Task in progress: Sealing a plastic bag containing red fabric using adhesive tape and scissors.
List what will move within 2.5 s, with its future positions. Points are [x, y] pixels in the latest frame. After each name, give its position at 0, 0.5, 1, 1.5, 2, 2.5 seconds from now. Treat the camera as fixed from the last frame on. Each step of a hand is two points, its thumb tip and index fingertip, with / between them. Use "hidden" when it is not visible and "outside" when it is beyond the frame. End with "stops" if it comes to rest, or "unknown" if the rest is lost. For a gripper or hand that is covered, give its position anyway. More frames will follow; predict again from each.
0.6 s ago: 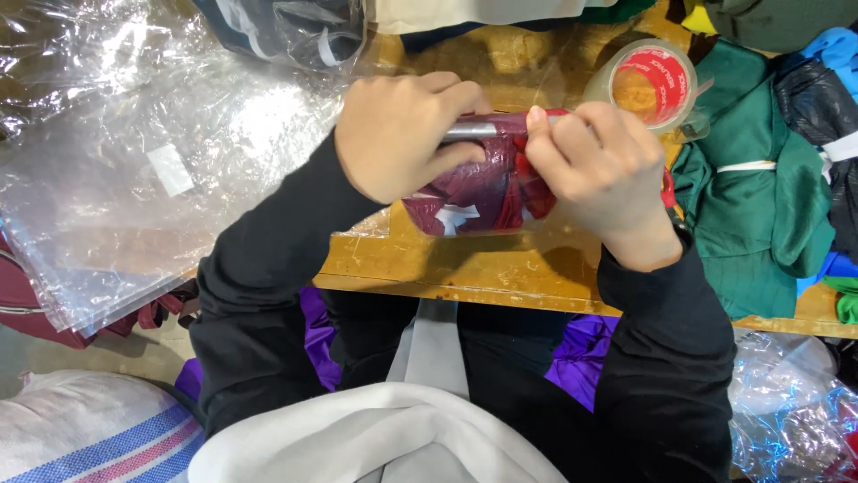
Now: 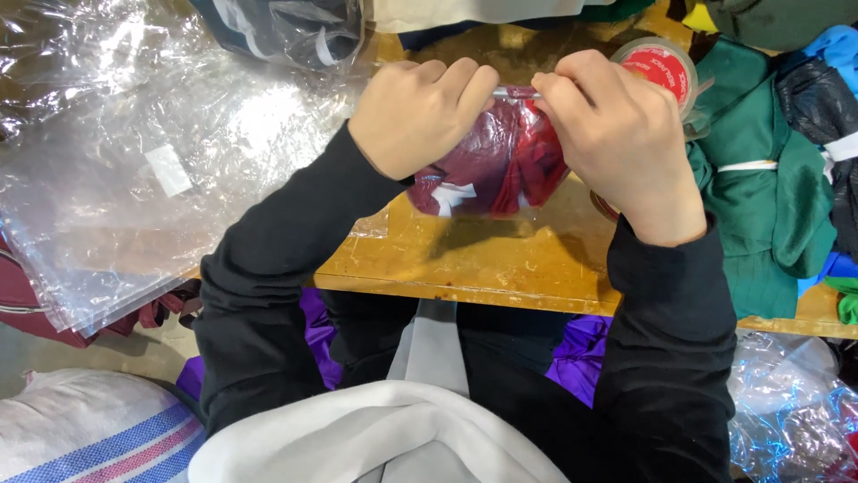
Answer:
left hand: [478, 74]/[467, 98] [454, 70]/[466, 98] [492, 100]/[473, 85] [496, 114]/[482, 75] [496, 86]/[457, 82] [459, 49]/[465, 76]
right hand: [541, 80]/[557, 94] [536, 96]/[537, 86] [517, 87]/[533, 111] [548, 98]/[535, 83] [542, 90]/[541, 71] [555, 67]/[547, 68]

